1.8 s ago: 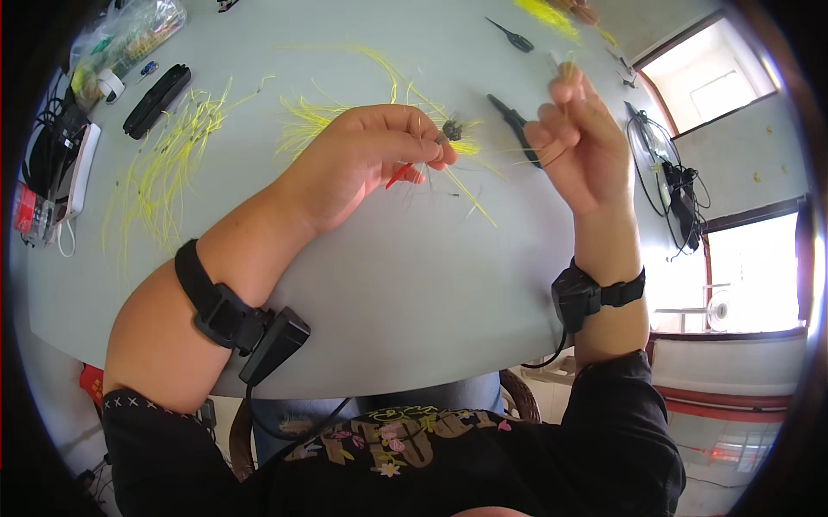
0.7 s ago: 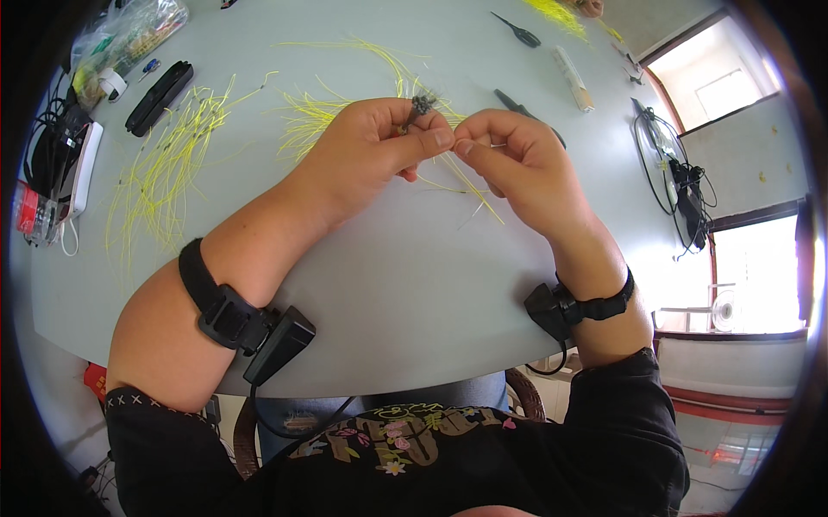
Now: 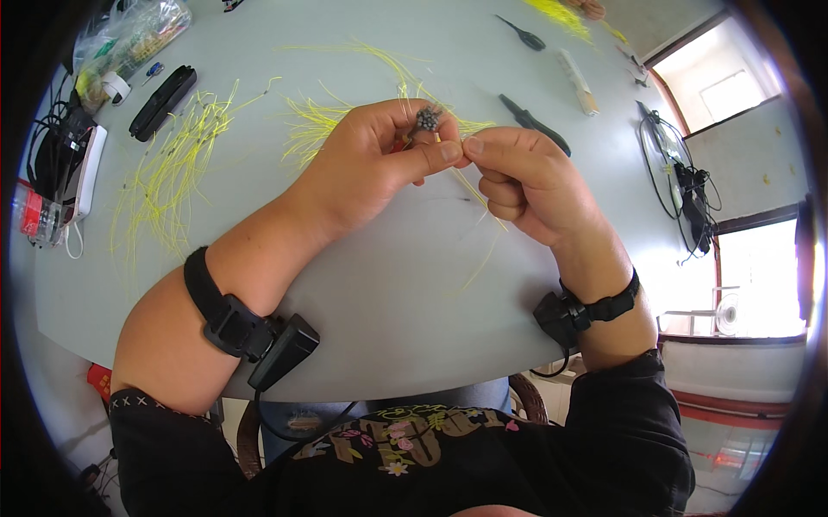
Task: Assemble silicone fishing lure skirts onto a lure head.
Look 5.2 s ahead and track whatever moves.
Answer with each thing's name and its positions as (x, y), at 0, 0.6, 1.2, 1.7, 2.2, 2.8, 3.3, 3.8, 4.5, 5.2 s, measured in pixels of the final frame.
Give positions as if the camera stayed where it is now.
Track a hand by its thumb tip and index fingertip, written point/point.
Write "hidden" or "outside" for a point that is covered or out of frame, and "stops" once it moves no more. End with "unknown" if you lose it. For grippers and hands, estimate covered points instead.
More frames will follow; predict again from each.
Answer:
bunch of dark metal swivels with red tie: (426, 121) (437, 100) (440, 107) (444, 113) (439, 112) (436, 119) (437, 124) (430, 120) (430, 121) (436, 116)
thin yellow looped strand: (463, 153) (485, 122) (487, 115) (489, 121) (476, 118) (457, 131) (460, 128) (456, 123) (457, 132) (446, 134)
left hand: (457, 151)/(455, 150) (435, 120)/(454, 132) (434, 116)/(462, 148) (438, 121)/(460, 156) (435, 120)/(459, 160) (434, 133)/(449, 160) (439, 138)/(455, 164) (429, 138)/(440, 163) (430, 140)/(439, 162) (431, 134)/(432, 149)
right hand: (475, 141)/(460, 167) (502, 113)/(487, 119) (501, 120)/(490, 114) (491, 129)/(486, 124) (482, 126)/(476, 127) (471, 142)/(456, 141) (472, 132)/(451, 127) (472, 128)/(451, 126) (475, 133)/(455, 134) (457, 139)/(442, 133)

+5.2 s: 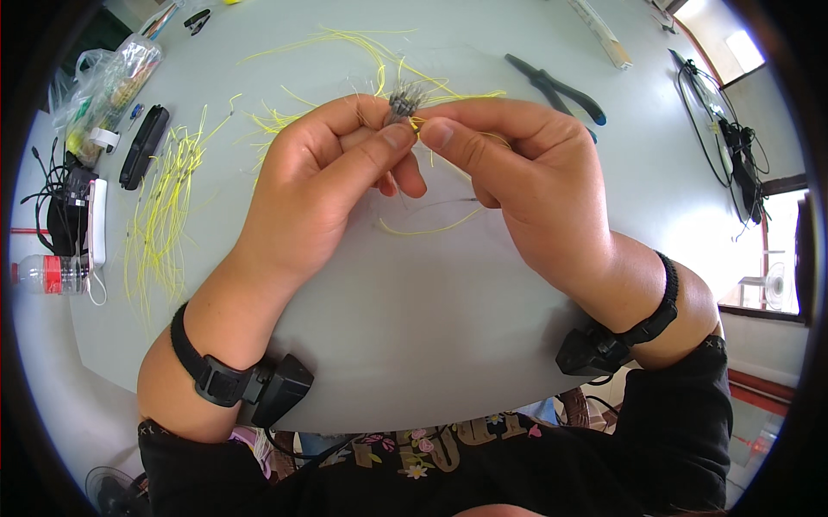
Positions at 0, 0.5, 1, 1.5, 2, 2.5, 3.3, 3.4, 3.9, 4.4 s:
bunch of dark metal swivels with red tie: (404, 103) (406, 108) (400, 115) (399, 115) (391, 113) (379, 106) (378, 93) (376, 88) (379, 99) (364, 159)
thin yellow looped strand: (419, 125) (435, 123) (453, 116) (460, 116) (471, 104) (515, 65) (522, 45) (505, 52) (491, 66) (477, 86)
left hand: (399, 130)/(408, 147) (405, 132)/(405, 157) (401, 140)/(398, 151) (398, 140)/(400, 144) (394, 136)/(389, 143) (382, 128)/(375, 142) (385, 120)/(379, 132) (384, 113)/(385, 123) (385, 117)/(387, 91) (380, 154)/(350, 52)
right hand: (434, 131)/(417, 124) (435, 145)/(430, 129) (444, 136)/(433, 127) (445, 128)/(436, 124) (456, 110)/(452, 115) (491, 66)/(478, 71) (514, 53)/(487, 59) (500, 58)/(474, 69) (488, 67)/(448, 80) (477, 92)/(453, 83)

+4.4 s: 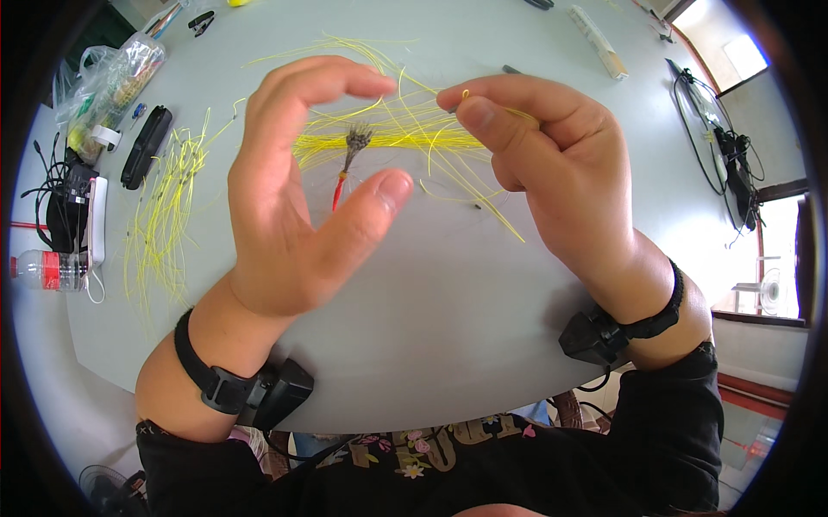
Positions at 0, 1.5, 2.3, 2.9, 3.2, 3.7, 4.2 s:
black pliers with blue-trimmed handles: (511, 70) hidden (552, 88) (435, 151) (432, 145) stops
thin yellow looped strand: (474, 100) (389, 130) (353, 78) (347, 84) stops
left hand: (379, 165)/(353, 64) (373, 136)/(382, 129) (319, 95)/(330, 80) (322, 102)/(329, 81) (327, 99)/(332, 80) stops
right hand: (474, 106)/(450, 96) (506, 71)/(496, 60) (555, 96)/(565, 97) (473, 171)/(506, 191) (463, 166)/(506, 180) (459, 165)/(490, 190) (463, 162)/(491, 185)

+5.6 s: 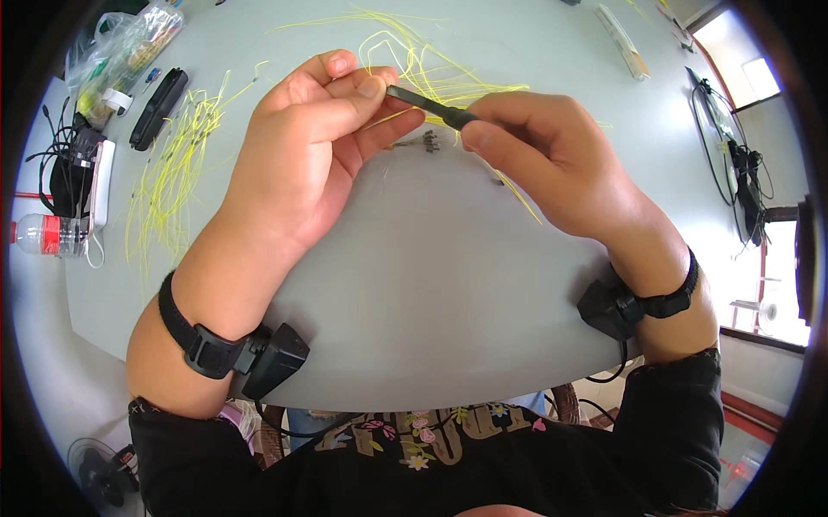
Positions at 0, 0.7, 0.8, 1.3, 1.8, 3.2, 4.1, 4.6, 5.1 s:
black pliers with blue-trimmed handles: (458, 119) (457, 120) (461, 117) (474, 109) (471, 110) (472, 105) (469, 104) (466, 109) (448, 103)
thin yellow looped strand: (373, 52) (376, 49) (376, 48) (367, 47) (362, 49) (370, 57) (356, 54) (331, 37) hidden
left hand: (370, 73)/(360, 66) (362, 78)/(362, 69) (369, 76)/(368, 69) (382, 60)/(411, 66) (380, 62)/(406, 66) (359, 58)/(397, 64) (337, 49)/(366, 48) (309, 36)/(329, 39) unknown
right hand: (472, 139)/(480, 153) (468, 141)/(489, 161) (472, 138)/(486, 155) (483, 128)/(490, 147) (480, 129)/(487, 148) (481, 123)/(487, 148) (481, 124)/(478, 133) (474, 128)/(475, 130) (452, 117)/(462, 131)

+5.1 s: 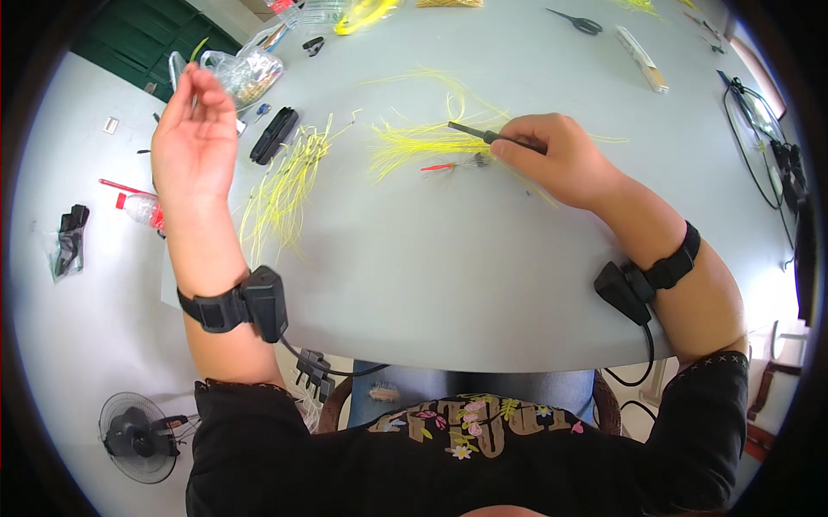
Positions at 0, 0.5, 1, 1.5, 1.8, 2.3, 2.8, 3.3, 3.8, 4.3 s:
bunch of dark metal swivels with red tie: (463, 163) (463, 163) (463, 163) (463, 112) (420, 78) (357, 61) (364, 58) (368, 63) (306, 70) (391, 85)
black pliers with blue-trimmed handles: (497, 140) (477, 104) (488, 112) (497, 112) (486, 151) (490, 139) (484, 167) (483, 177) (522, 117) (550, 98)
left hand: (183, 85)/(197, 70) (225, 153)/(238, 145) (450, 160)/(448, 123) (458, 132)/(455, 121) (425, 94)/(432, 101) (354, 73)/(382, 70) (359, 69)/(381, 65) (369, 74)/(386, 71) (305, 70)/(318, 61) (393, 92)/(403, 94)
right hand: (499, 149)/(511, 161) (473, 125)/(474, 120) (488, 136)/(480, 130) (499, 141)/(483, 134) (495, 174)/(481, 156) (498, 165)/(484, 156) (497, 188)/(482, 168) (500, 193)/(484, 171) (530, 135)/(524, 118) (555, 113)/(551, 94)

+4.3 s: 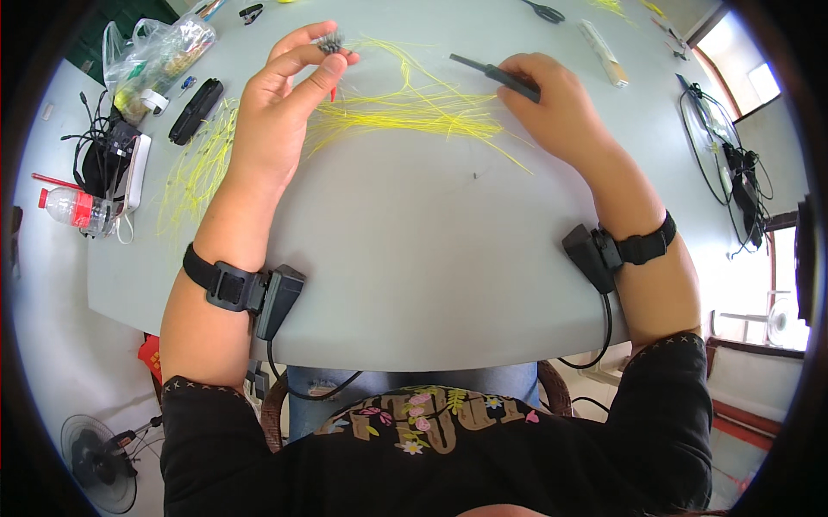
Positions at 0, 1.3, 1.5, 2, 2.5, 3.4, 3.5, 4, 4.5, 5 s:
bunch of dark metal swivels with red tie: (331, 49) (390, 87) (442, 152) (434, 129) (415, 98) (396, 70) (400, 72) (410, 84) (423, 98) (421, 97)
thin yellow looped strand: hidden (515, 146) (508, 162) (491, 100) (545, 76) (539, 170) (524, 171) (515, 183) stops
left hand: (332, 57)/(343, 61) (389, 98)/(395, 96) (432, 167)/(430, 157) (439, 153)/(424, 161) (422, 112)/(440, 115) (402, 90)/(404, 95) (403, 93)/(405, 94) (405, 106)/(408, 99) (421, 117)/(413, 112) (423, 115)/(412, 113)
right hand: (507, 93)/(504, 74) (529, 156)/(536, 154) (522, 178)/(527, 176) (501, 112)/(478, 101) (532, 68)/(504, 58) (491, 113)/(468, 100) (484, 118)/(465, 106) (467, 123)/(458, 129) (466, 122)/(455, 126) (462, 124)/(451, 128)

